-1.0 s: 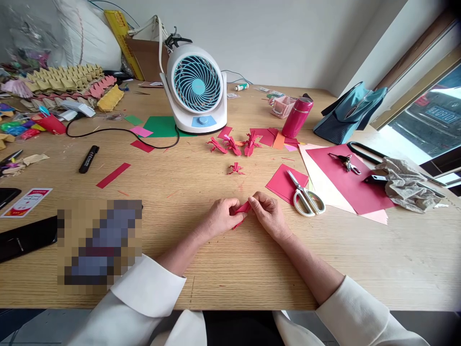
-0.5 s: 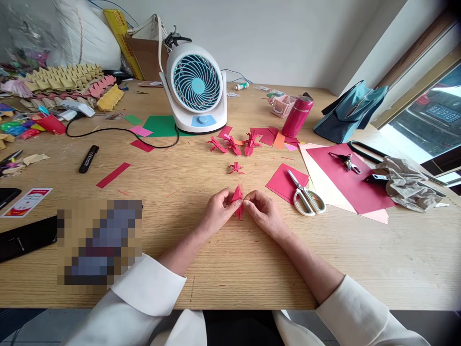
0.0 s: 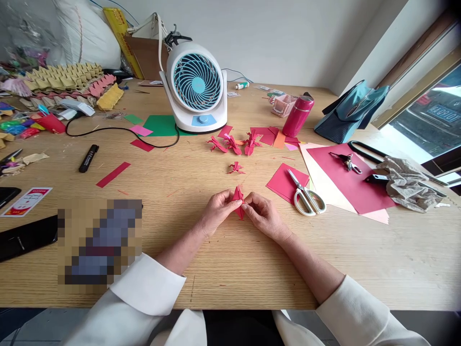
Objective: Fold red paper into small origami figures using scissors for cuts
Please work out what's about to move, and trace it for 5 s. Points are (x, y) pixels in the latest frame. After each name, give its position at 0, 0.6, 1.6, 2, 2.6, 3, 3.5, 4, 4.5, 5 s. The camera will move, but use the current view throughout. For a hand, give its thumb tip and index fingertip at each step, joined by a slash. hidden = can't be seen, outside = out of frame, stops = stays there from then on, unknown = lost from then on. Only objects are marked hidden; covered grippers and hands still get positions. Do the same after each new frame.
small folded red paper: (239, 202) (237, 204) (233, 197) (239, 204) (241, 205) (247, 208) (243, 210) stops
left hand: (244, 200)/(240, 205) (244, 201)/(239, 207) (240, 194)/(234, 199) (245, 198)/(240, 204) (239, 197)/(238, 195) (238, 207)/(247, 205) (238, 211)/(240, 214) (242, 215)/(242, 219) (238, 215)/(238, 219) (240, 215)/(238, 220)
right hand: (242, 205)/(246, 211) (241, 208)/(244, 214) (241, 205)/(248, 213) (241, 204)/(246, 210) (245, 201)/(247, 202) (248, 201)/(249, 203) (247, 211)/(247, 213) (245, 218)/(246, 218) (244, 218)/(247, 221) (248, 217)/(249, 223)

